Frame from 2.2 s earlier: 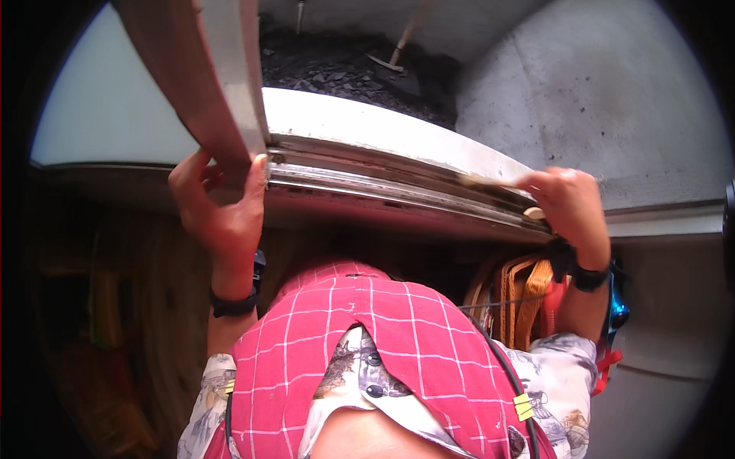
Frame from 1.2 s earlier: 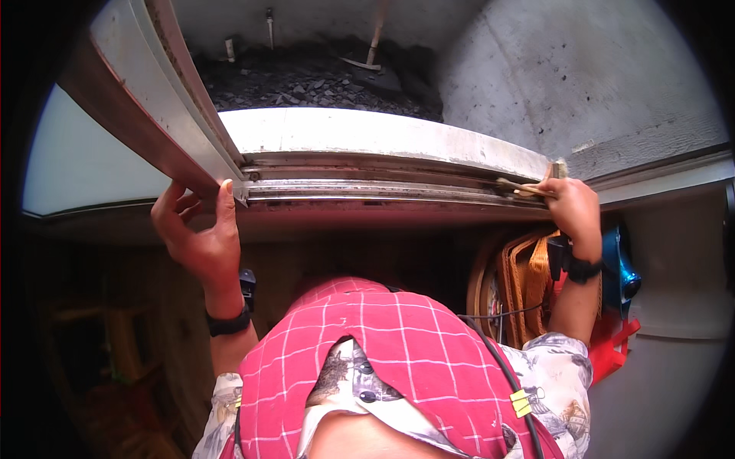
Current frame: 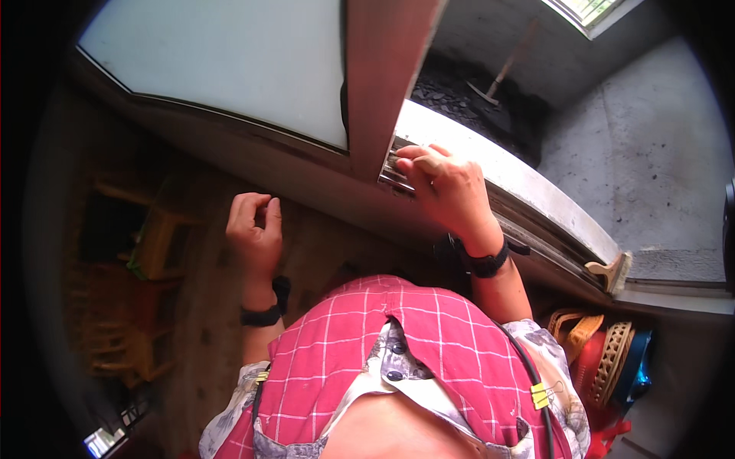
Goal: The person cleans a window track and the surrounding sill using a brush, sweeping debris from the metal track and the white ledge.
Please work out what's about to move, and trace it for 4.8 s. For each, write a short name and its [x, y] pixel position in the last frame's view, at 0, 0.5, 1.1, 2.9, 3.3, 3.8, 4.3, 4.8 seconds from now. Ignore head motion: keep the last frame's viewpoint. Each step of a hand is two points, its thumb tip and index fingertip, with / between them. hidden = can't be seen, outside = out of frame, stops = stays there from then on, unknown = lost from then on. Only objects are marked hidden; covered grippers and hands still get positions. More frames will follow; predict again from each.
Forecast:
narrow wooden-handled paintbrush: [423, 168] [446, 179] [441, 190] [521, 256] [530, 254] [522, 231] [431, 222] [492, 251]
left hand: [273, 199]/[267, 199] [301, 196]/[296, 196] [311, 207]/[307, 208] [353, 195]/[347, 195] [346, 203]/[342, 203] [341, 197]/[338, 195] [317, 193]/[312, 193] [320, 202]/[317, 202]
right hand: [403, 171]/[406, 166] [425, 188]/[423, 184] [427, 197]/[429, 195] [505, 255]/[502, 251] [532, 250]/[526, 246] [526, 226]/[522, 221] [421, 218]/[422, 214] [493, 240]/[489, 236]

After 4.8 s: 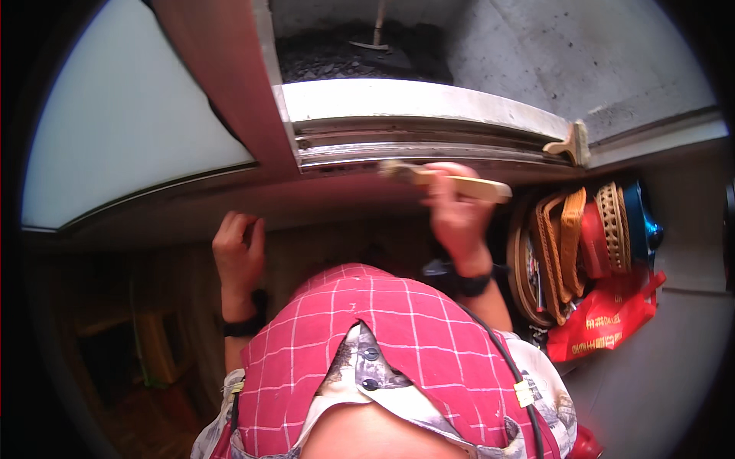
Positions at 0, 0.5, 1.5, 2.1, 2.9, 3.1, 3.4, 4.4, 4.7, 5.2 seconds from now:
narrow wooden-handled paintbrush: [446, 181] [510, 176] [427, 70] [333, 121] [288, 167] [293, 165] [300, 162] [326, 152] [415, 142] [341, 147]
left hand: [258, 222]/[255, 223] [261, 221]/[257, 223] [276, 184]/[223, 179] [278, 174]/[231, 179] [288, 175]/[236, 182] [292, 179]/[237, 191] [297, 181]/[242, 195] [292, 181]/[233, 194] [289, 186]/[233, 197] [278, 179]/[230, 183]
right hand: [441, 170]/[435, 169] [517, 167]/[514, 164] [424, 77]/[407, 79] [337, 123]/[326, 121] [299, 175]/[311, 157] [303, 171]/[306, 160] [319, 175]/[304, 168] [373, 142]/[356, 143] [448, 121]/[431, 126] [385, 134]/[376, 135]

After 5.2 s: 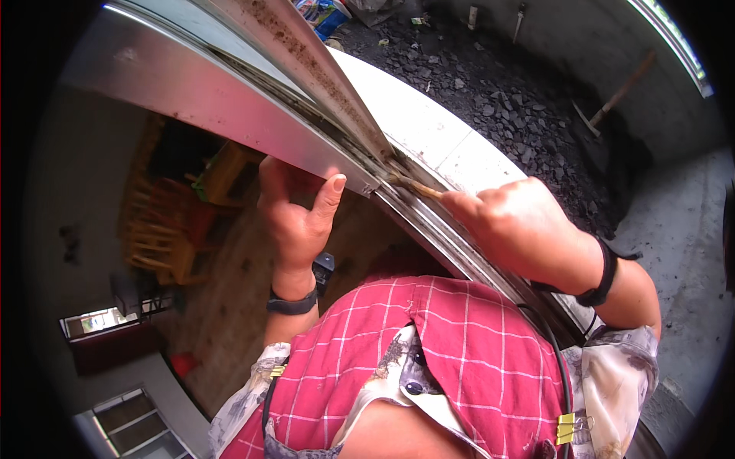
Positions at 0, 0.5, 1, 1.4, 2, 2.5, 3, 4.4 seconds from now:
narrow wooden-handled paintbrush: [427, 192] [418, 189] [441, 219] [458, 242] [443, 219] [427, 194] [527, 293] [585, 328]
left hand: [343, 172]/[304, 145] [344, 179]/[301, 151] [335, 198]/[283, 161] [336, 207]/[279, 164] [340, 189]/[294, 156] [359, 183]/[313, 148] [387, 198]/[338, 158] [469, 201]/[419, 144]
right hand: [476, 216]/[469, 209] [477, 218]/[462, 201] [399, 199]/[400, 194] [502, 253]/[489, 242] [488, 248]/[477, 237] [472, 221]/[458, 206] [553, 308]/[542, 293] [591, 350]/[589, 335]

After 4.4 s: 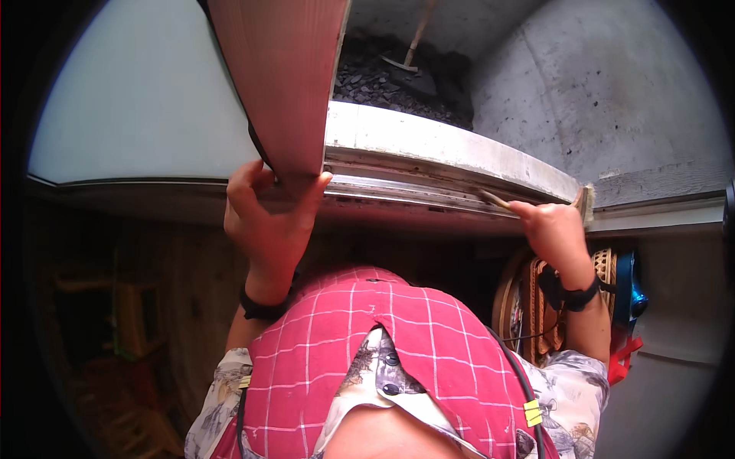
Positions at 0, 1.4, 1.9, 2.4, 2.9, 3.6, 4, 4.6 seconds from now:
narrow wooden-handled paintbrush: [503, 204] [378, 165] [425, 174] [471, 142] outside [152, 14] hidden outside
left hand: [327, 179]/[258, 160] [295, 191]/[237, 178] [302, 191]/[234, 177] [287, 197]/[222, 188] [287, 189]/[236, 183] [284, 162]/[257, 150] [276, 151]/[247, 138] [293, 151]/[245, 138]
right hand: [523, 214]/[512, 206] [408, 170]/[397, 164] [457, 180]/[444, 174] [503, 147]/[500, 129] [419, 6]/outside [130, 211]/[142, 126] [116, 126]/[137, 85] [199, 153]/[218, 96]

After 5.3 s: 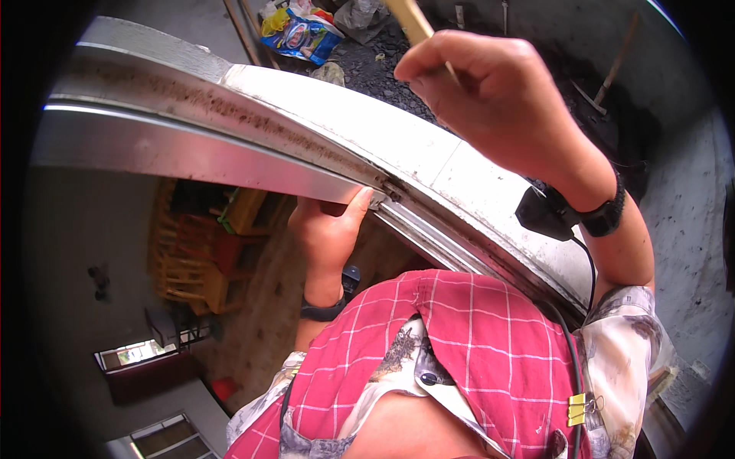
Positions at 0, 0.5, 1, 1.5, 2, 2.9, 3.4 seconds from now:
narrow wooden-handled paintbrush: [416, 25] [308, 100] [330, 128] [437, 146] hidden hidden hidden
sliding window sash with dirty glass and stained metal frame: [235, 115] [235, 115] [229, 107] [339, 29] outside [408, 46] [491, 72]
left hand: [367, 190]/[334, 172] [369, 212]/[337, 196] [378, 200]/[336, 181] [391, 180]/[356, 171] [437, 181]/[396, 181] [390, 176]/[363, 171] [393, 178]/[365, 173]
right hand: [420, 76]/[407, 71] [347, 147]/[310, 129] [330, 190]/[292, 133] [414, 187]/[392, 155] [470, 171]/[463, 157] [474, 197]/[454, 166] [545, 247]/[537, 242]

